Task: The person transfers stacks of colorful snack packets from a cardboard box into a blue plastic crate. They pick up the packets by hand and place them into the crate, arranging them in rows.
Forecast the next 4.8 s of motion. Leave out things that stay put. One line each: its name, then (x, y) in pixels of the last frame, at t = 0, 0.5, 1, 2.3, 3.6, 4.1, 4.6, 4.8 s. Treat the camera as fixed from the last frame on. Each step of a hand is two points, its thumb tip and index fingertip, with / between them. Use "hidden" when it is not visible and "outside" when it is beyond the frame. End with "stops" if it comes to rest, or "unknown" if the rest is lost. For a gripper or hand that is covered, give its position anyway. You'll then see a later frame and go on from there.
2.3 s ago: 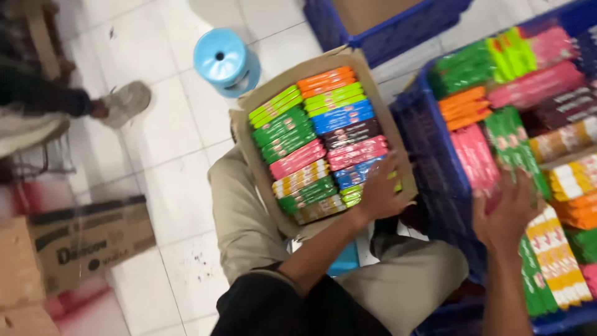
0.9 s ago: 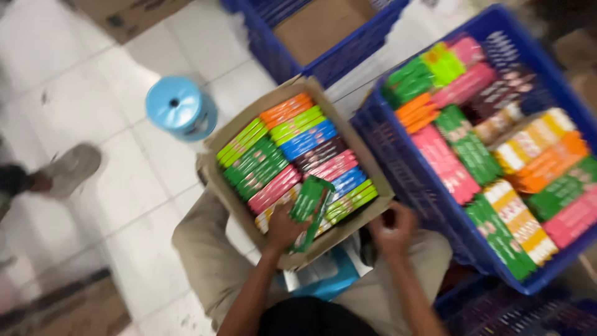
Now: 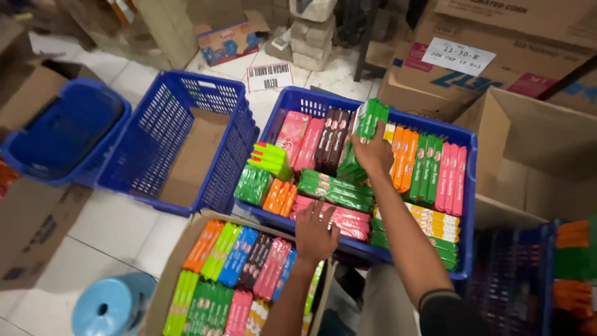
stack of yellow and white wafer packets: (257, 317) (257, 317) (257, 317) (254, 305) (316, 130) (311, 134) (298, 139) (298, 139)
left hand: (334, 229)/(335, 211) (336, 230)/(338, 212) (293, 286)/(283, 270) outside/(229, 323) (294, 201)/(278, 181) (292, 199)/(278, 183) (283, 226)/(262, 213) (274, 296)/(254, 283)
right hand: (352, 141)/(376, 126) (343, 149)/(362, 140) (315, 234)/(313, 210) (298, 285)/(295, 268) (302, 121)/(321, 110) (297, 136)/(319, 119) (301, 221)/(299, 197) (308, 254)/(302, 220)

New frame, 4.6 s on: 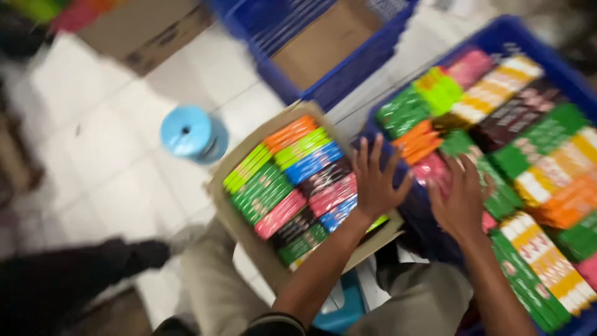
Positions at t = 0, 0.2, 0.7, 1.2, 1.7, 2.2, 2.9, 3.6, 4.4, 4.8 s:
stack of pink wafer packets: (280, 214) (280, 214) (297, 203) (296, 205) (322, 208) (478, 147) (513, 55) (550, 49) (490, 69) (490, 69)
left hand: (411, 178)/(404, 152) (346, 226)/(338, 203) (286, 230)/(279, 205) (297, 225)/(281, 209) (331, 253)/(314, 222) (389, 196)/(388, 173) (437, 161)/(443, 128) (513, 156)/(489, 114) (487, 171)/(498, 126) (490, 174)/(498, 131)
right hand: (430, 185)/(448, 161) (413, 219)/(432, 185) (415, 208)/(433, 175) (418, 211)/(436, 180) (350, 219)/(341, 211) (507, 157)/(498, 145) (529, 55)/(521, 70) (585, 51)/(563, 61) (505, 69)/(513, 82) (489, 66)/(505, 48)

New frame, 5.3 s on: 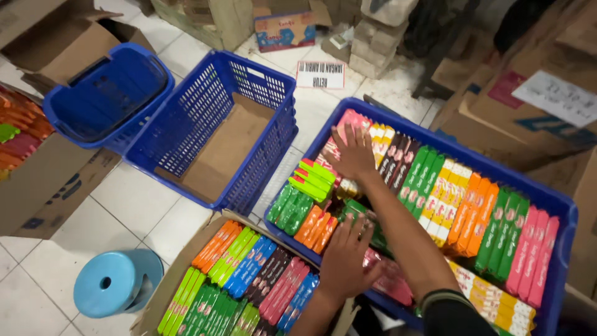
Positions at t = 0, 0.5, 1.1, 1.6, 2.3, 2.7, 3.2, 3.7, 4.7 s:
stack of dark green wafer packets: (221, 315) (221, 315) (221, 315) (221, 315) (219, 309) (222, 308) (225, 333) outside (468, 309)
left hand: (386, 262)/(373, 227) (376, 261)/(371, 229) (374, 256)/(373, 229) outside (223, 335)/(211, 316) (219, 333)/(207, 315) outside outside (380, 308)/(374, 268)
right hand: (323, 152)/(334, 128) (347, 163)/(359, 138) (369, 179)/(373, 159) (353, 298)/(350, 269) (342, 296)/(339, 262) (341, 294)/(337, 261) (332, 332)/(332, 304) outside/(330, 315) (456, 318)/(447, 285)

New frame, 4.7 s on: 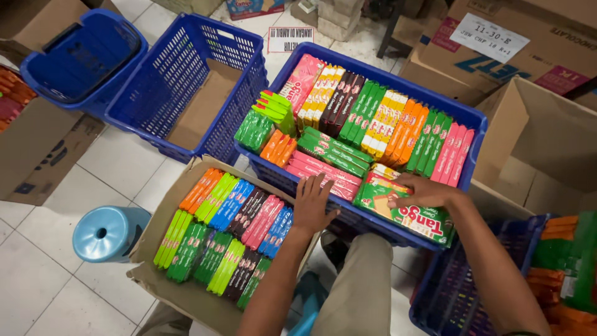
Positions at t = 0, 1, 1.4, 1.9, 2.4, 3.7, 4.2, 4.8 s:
stack of dark green wafer packets: (187, 251) (187, 251) (188, 249) (199, 248) (231, 244) (324, 168) stops
left hand: (340, 217)/(333, 184) (225, 275)/(205, 262) (186, 262)/(177, 249) (201, 268)/(183, 252) (225, 279)/(202, 263) (285, 193)/(276, 164) (302, 182)/(289, 158) (261, 246)/(250, 231)
right hand: (393, 210)/(391, 192) (306, 204)/(299, 170) (309, 200)/(303, 167) (305, 199)/(298, 169) (277, 255)/(264, 243) (310, 189)/(312, 164) (330, 201)/(346, 170) (326, 224)/(325, 200)

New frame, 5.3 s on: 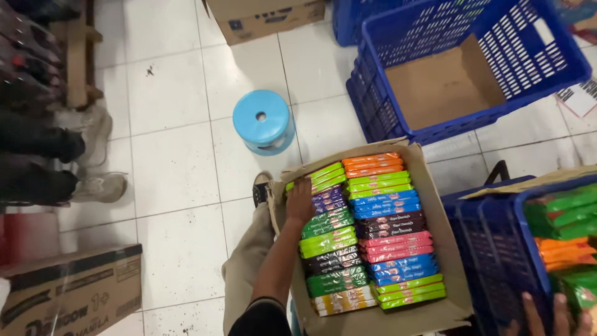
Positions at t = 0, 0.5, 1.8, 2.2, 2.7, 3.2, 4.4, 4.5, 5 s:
stack of lime green wafer packets: (317, 178) (322, 183) outside outside outside outside hidden hidden hidden
left hand: (313, 206)/(311, 179) (321, 207)/(311, 181) outside outside outside outside (319, 270)/(313, 260) (319, 269)/(314, 252) (392, 272)/(394, 245)

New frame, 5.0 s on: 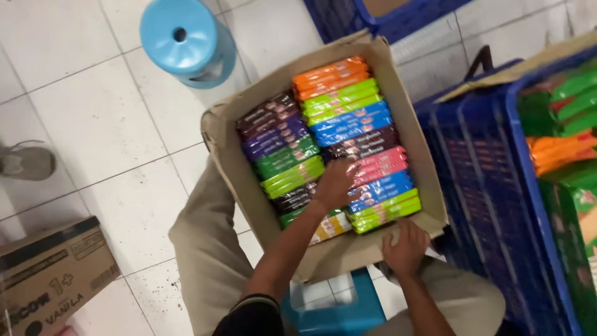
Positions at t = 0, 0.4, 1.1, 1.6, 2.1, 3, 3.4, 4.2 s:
stack of lime green wafer packets: (385, 211) (395, 206) (374, 224) (413, 274) outside outside outside outside
left hand: (365, 198)/(366, 169) (383, 215)/(386, 205) (359, 253)/(366, 213) outside (569, 319)/outside (549, 292)/outside (514, 280)/(542, 256) (372, 203)/(375, 187)
right hand: (391, 242)/(400, 224) (388, 240)/(398, 221) (416, 232)/(414, 227) (429, 280)/(416, 248) outside outside outside (387, 253)/(387, 241)

